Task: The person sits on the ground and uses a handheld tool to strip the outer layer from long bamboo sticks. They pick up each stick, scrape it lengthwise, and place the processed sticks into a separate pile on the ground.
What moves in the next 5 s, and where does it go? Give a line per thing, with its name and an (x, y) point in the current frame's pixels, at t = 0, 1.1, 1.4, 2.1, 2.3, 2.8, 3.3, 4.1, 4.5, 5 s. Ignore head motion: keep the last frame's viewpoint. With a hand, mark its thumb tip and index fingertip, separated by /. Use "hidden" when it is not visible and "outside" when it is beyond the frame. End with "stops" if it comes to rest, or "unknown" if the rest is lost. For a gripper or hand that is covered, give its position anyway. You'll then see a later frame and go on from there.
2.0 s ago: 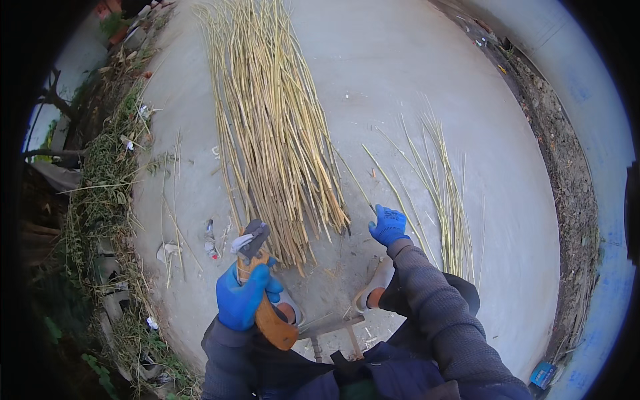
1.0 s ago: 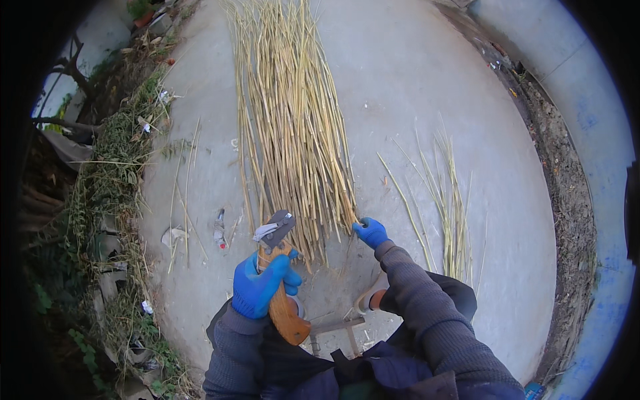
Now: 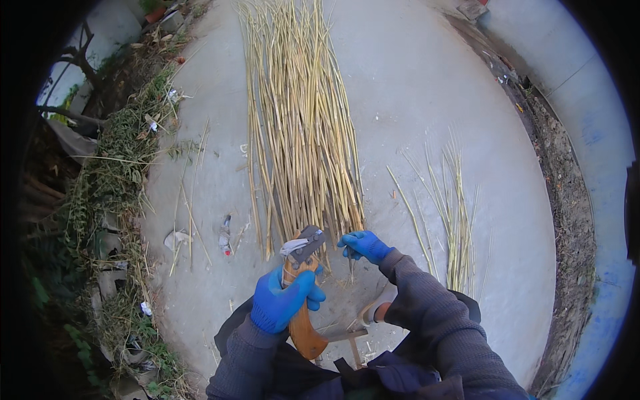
wooden-handled scraping tool: (301, 290) (298, 274) (329, 351) (330, 399) (323, 394) (320, 394) (350, 359) (377, 297) (287, 240) (370, 312)
thin bamboo stick: (335, 165) (538, 235) (475, 262) (393, 254) (380, 255) (371, 278) (379, 278) (418, 295) (383, 329) (405, 306)
left hand: (307, 274)/(313, 271) (306, 248)/(308, 246) (350, 337)/(352, 329) (354, 391)/(350, 389) (348, 387)/(341, 385) (344, 387)/(337, 384) (372, 344)/(368, 342) (392, 270)/(387, 263) (289, 218)/(291, 213) (391, 289)/(385, 282)
right hand: (344, 237)/(341, 245) (517, 350)/(514, 351) (461, 311)/(450, 311) (372, 306)/(362, 305) (357, 320)/(357, 325) (353, 320)/(346, 324) (377, 349)/(370, 347) (428, 337)/(414, 337) outside (417, 332)/(407, 336)

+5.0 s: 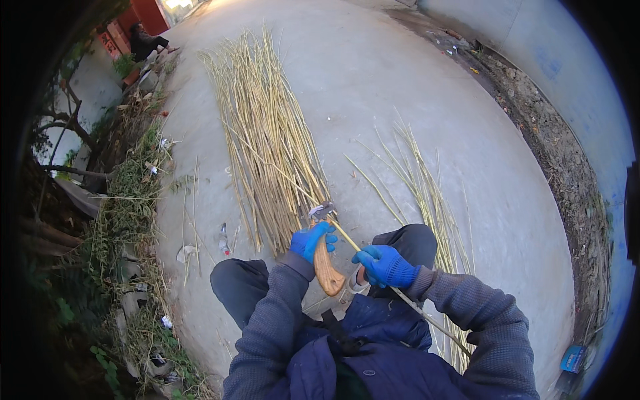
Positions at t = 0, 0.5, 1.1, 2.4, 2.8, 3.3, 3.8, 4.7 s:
wooden-handled scraping tool: (322, 250) (365, 273) (305, 221) (366, 267) (354, 264) (255, 205) (320, 209) (173, 195)
thin bamboo stick: (342, 233) (381, 242) (364, 257) (390, 255) (389, 258) (361, 284) (384, 261) (439, 276)
left hand: (329, 223)/(331, 225) (375, 244)/(376, 248) (307, 196)/(311, 198) (378, 242)/(381, 246) (367, 238)/(369, 240) (254, 180)/(259, 180) (324, 182)/(327, 183) (170, 175)/(181, 170)
right hand: (361, 255)/(359, 264) (399, 264)/(390, 274) (429, 336)/(416, 336) (411, 283)/(403, 289) (411, 298)/(405, 299) (429, 352)/(429, 346) (419, 313)/(409, 306) (474, 308)/(475, 304)

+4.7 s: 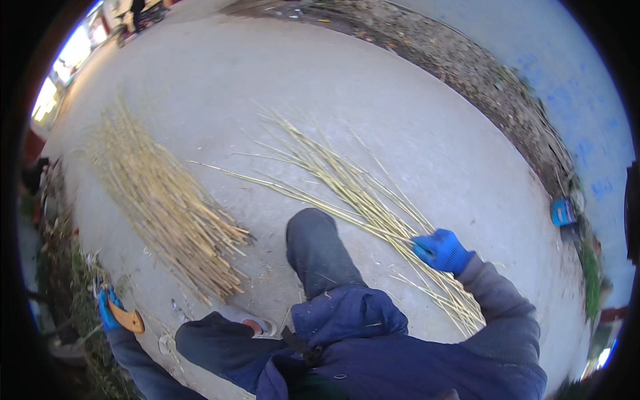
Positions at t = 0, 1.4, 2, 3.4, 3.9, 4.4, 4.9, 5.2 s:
wooden-handled scraping tool: (115, 308) (183, 264) (223, 286) (163, 317) (176, 303) (181, 296) (185, 296) (188, 293)
thin bamboo stick: (375, 228) (454, 246) (438, 223) (400, 172) stops
thick bamboo stick: hidden hidden hidden hidden (196, 188) (176, 184) (176, 177) (186, 159)
left hand: (101, 294)/(108, 282) (196, 248)/(191, 238) (220, 266)/(222, 263) (156, 307)/(163, 301) (183, 308)/(180, 291) (184, 295)/(188, 293) (178, 279)/(183, 281) (180, 275)/(183, 278)
right hand: (416, 249)/(416, 244) (470, 267)/(469, 268) (443, 241)/(447, 231) (254, 271)/(253, 264) (233, 236)/(235, 229) (203, 222)/(211, 226) (254, 243)/(260, 244) (309, 263)/(308, 257)

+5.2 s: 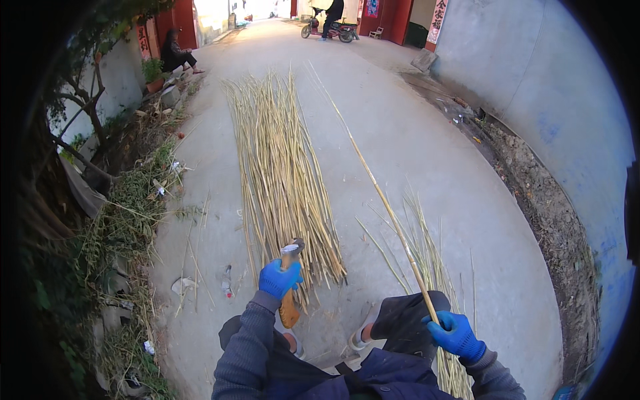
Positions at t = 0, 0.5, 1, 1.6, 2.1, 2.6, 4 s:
wooden-handled scraping tool: (288, 282) (314, 330) (346, 368) (350, 367) (356, 366) (361, 371) (359, 290)
thick bamboo stick: (380, 192) (416, 195) (406, 180) (410, 187) (433, 200) (466, 214) (385, 176)
left hand: (297, 265)/(293, 268) (328, 324)/(327, 320) (360, 376)/(357, 371) (363, 374)/(348, 369) (364, 374)/(349, 372) (365, 379)/(348, 376) (381, 285)/(375, 277)
right hand: (430, 325)/(426, 322) (416, 301)/(401, 283) (420, 222)/(395, 218) (408, 232)/(395, 229) (437, 232)/(419, 220) (465, 241)/(442, 243) (443, 204)/(425, 188)

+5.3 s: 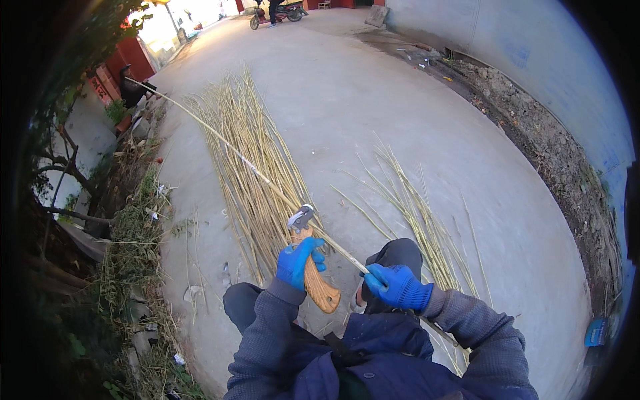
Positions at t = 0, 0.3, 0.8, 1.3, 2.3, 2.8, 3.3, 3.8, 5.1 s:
wooden-handled scraping tool: (308, 258) (250, 234) (319, 262) (249, 231) (309, 249) (233, 211) (227, 215) (184, 220) (253, 256)
thick bamboo stick: (295, 208) (303, 250) (318, 222) (311, 255) (351, 260) (352, 300) (358, 296) (382, 311) (458, 327)
left hand: (316, 243)/(322, 243) (246, 213)/(250, 211) (321, 241)/(329, 243) (245, 211)/(252, 210) (309, 227)/(316, 228) (231, 192)/(234, 192) (225, 194)/(230, 192) (183, 202)/(188, 201) (256, 237)/(259, 236)
right hand: (368, 277)/(368, 273) (411, 327)/(412, 320) (365, 273)/(359, 275) (425, 345)/(417, 345) (395, 311)/(389, 310) (417, 355)/(416, 349) (427, 350)/(429, 342) (442, 361)/(444, 353) (461, 348)/(461, 348)

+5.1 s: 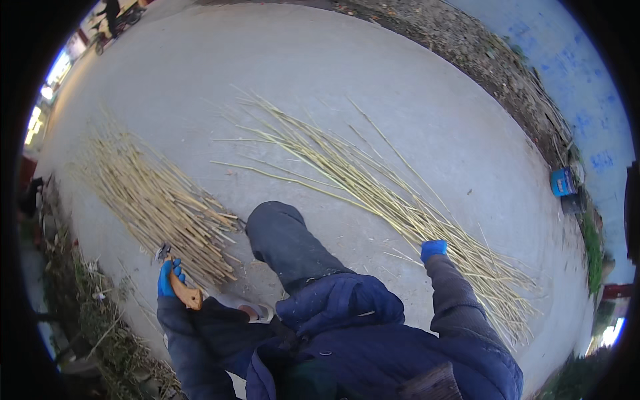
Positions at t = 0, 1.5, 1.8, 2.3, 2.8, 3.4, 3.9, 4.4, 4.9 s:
wooden-handled scraping tool: (176, 280) (168, 311) (171, 309) (173, 303) (174, 294) (176, 300) (179, 296) (194, 307) (240, 335)
bamboo stick with dark end: hidden hidden hidden (189, 180) (187, 183) (170, 199) (143, 215) (154, 157) (149, 183)
left hand: (166, 262)/(171, 258) (171, 313)/(174, 311) (175, 310)/(178, 309) (176, 305)/(181, 304) (176, 296)/(181, 295) (171, 294)/(175, 291) (168, 283)/(173, 281) (192, 297)/(194, 292) (248, 336)/(246, 328)
right hand: (425, 251)/(425, 251) (222, 240)/(223, 228) (216, 235)/(220, 231) (228, 205)/(231, 198) (223, 210)/(228, 209) (222, 216)/(227, 211) (212, 241)/(219, 245) (205, 242)/(205, 241) (186, 262)/(188, 257)

